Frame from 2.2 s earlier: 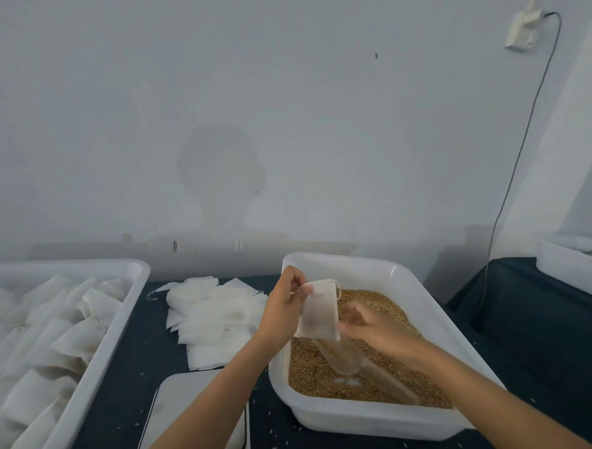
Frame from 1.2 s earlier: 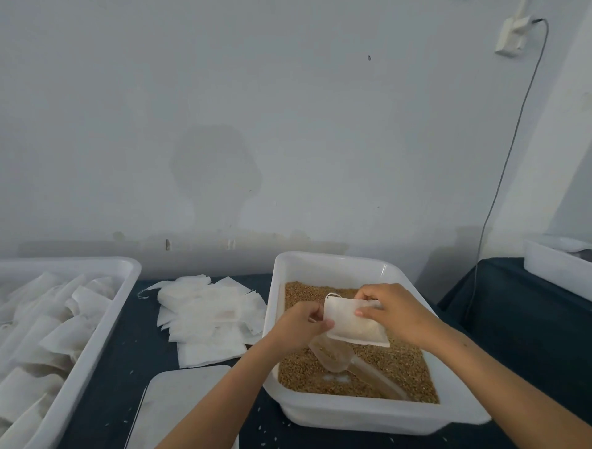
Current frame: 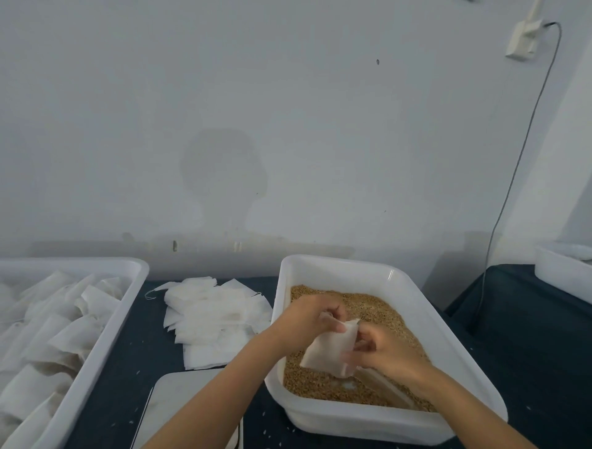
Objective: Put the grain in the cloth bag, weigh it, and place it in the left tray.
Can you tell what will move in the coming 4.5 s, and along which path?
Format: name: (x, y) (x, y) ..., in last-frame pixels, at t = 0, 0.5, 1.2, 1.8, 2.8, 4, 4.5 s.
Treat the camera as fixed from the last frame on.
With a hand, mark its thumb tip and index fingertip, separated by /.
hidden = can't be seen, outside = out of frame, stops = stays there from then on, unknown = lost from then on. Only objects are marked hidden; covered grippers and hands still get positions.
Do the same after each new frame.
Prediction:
white cloth bag: (332, 349) (331, 326) (195, 366) (193, 384) (194, 387) (52, 380) hidden
left hand: (344, 323)/(340, 326) (318, 308)/(309, 314) (180, 337)/(172, 339) (159, 358)/(165, 351) (147, 363)/(152, 357) (52, 377)/(47, 373) (59, 373)/(62, 352)
right hand: (338, 358)/(334, 337) (339, 317)/(338, 313) (200, 346)/(210, 334) (215, 362)/(208, 354) (232, 368)/(223, 357) (49, 355)/(55, 360) (74, 390)/(83, 368)

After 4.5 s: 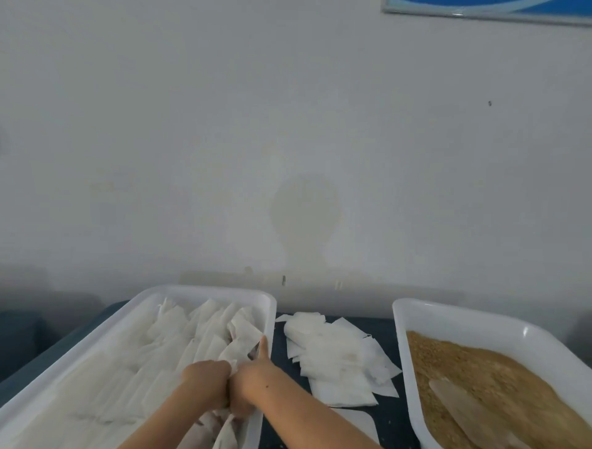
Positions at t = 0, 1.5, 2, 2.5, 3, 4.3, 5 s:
white cloth bag: hidden (353, 329) (488, 350) (490, 403) (484, 375) (487, 403) (492, 384)
left hand: (226, 387)/(224, 369) (344, 322)/(345, 327) (469, 311)/(463, 324) (481, 370)/(480, 385) (475, 350)/(478, 365) (493, 381)/(493, 387) (516, 393)/(490, 385)
right hand: (238, 405)/(238, 385) (429, 344)/(415, 343) (500, 323)/(506, 336) (492, 371)/(496, 388) (491, 369)/(476, 380) (489, 375)/(489, 382) (499, 377)/(504, 379)

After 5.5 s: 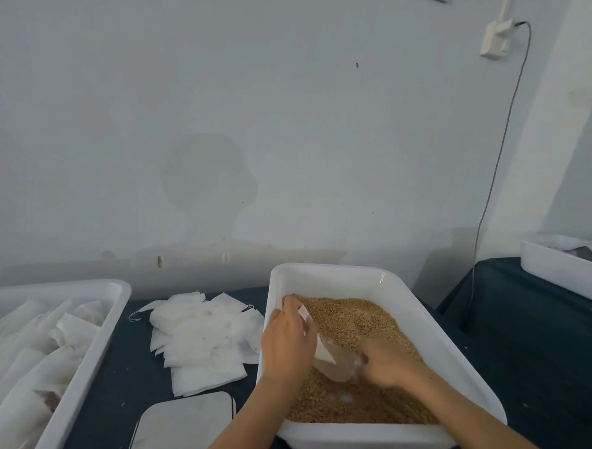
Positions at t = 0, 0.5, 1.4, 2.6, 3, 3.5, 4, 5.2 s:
white cloth bag: (319, 344) (313, 357) (318, 330) (309, 362) (307, 349) (308, 327) (264, 339) (191, 420)
clear plastic scoop: (350, 365) (389, 351) (371, 304) (366, 318) (372, 323) (348, 354) hidden (348, 356)
left hand: (306, 309)/(301, 303) (313, 314)/(306, 313) (308, 333)/(322, 327) (320, 344)/(324, 340) (300, 319)/(305, 320) (289, 294)/(292, 306) (256, 301)/(261, 300) (131, 399)/(130, 390)
right hand: (352, 368)/(360, 372) (397, 338)/(402, 345) (377, 314)/(391, 319) (388, 306)/(386, 299) (386, 330)/(399, 331) (354, 353)/(359, 349) (254, 336)/(256, 331) (219, 389)/(214, 371)

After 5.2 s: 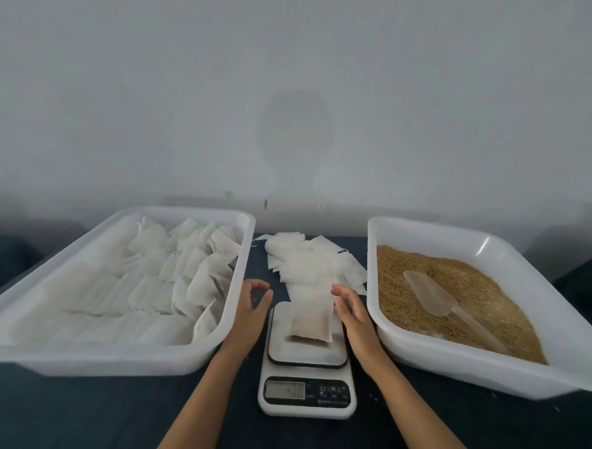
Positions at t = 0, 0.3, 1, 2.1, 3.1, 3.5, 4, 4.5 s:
white cloth bag: (312, 318) (312, 318) (310, 320) (209, 296) hidden hidden hidden hidden
white cloth bag: hidden hidden hidden hidden hidden (294, 267) (295, 267) (318, 218)
left hand: (269, 293)/(268, 286) (268, 297)/(268, 290) (327, 309)/(297, 261) (209, 293)/(200, 295) (246, 230)/(249, 230) (261, 246)/(263, 246) (262, 247)/(263, 246) (307, 215)/(303, 224)
right hand: (334, 300)/(328, 287) (338, 299)/(330, 290) (311, 295)/(317, 271) (218, 280)/(217, 285) (299, 250)/(280, 247) (291, 272)/(304, 255) (307, 263)/(305, 258) (337, 215)/(332, 214)

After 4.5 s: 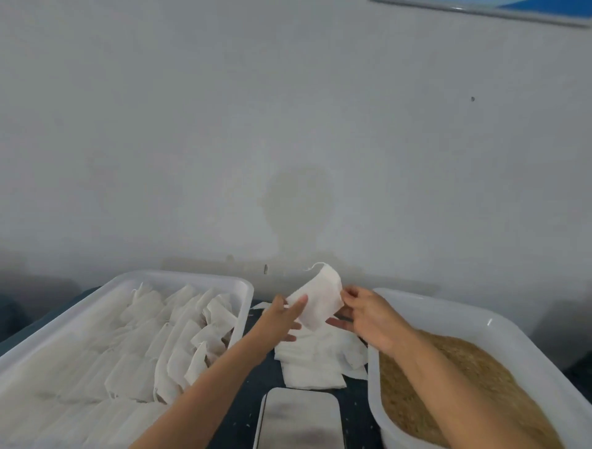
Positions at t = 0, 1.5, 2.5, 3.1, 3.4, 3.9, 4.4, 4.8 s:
white cloth bag: (316, 296) (449, 381) (455, 389) (454, 423) (452, 416) (413, 384) (411, 345) (415, 353)
clear plastic scoop: (460, 402) (460, 402) (460, 402) (464, 399) (472, 394) (559, 414) (467, 391) (446, 374)
left hand: (306, 294)/(301, 300) (450, 352)/(443, 371) (475, 396)/(454, 389) (445, 371)/(443, 363) (437, 373)/(437, 376) (406, 362)/(414, 353) (399, 371)/(420, 345) (401, 373)/(422, 354)
right hand: (336, 294)/(331, 294) (451, 356)/(442, 373) (457, 379)/(462, 391) (464, 404)/(481, 413) (485, 393)/(488, 397) outside (486, 391)/(488, 391) (459, 380)/(456, 374)

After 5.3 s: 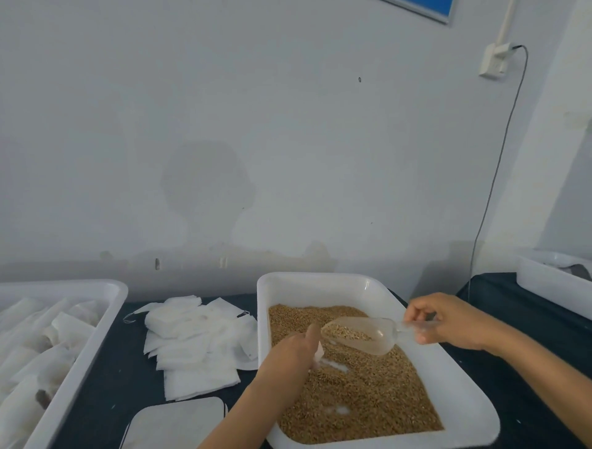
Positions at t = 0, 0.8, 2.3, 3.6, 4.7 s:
white cloth bag: (318, 353) (311, 377) (238, 342) (182, 413) (178, 411)
clear plastic scoop: (378, 333) (366, 333) (343, 376) stops
left hand: (302, 361)/(316, 347) (322, 362)/(318, 359) (233, 304)/(218, 290) (101, 402)/(112, 388) (177, 378)/(177, 365)
right hand: (415, 343)/(407, 333) (396, 319)/(382, 306) (242, 332)/(237, 330) (227, 380)/(229, 371) (191, 383)/(189, 371)

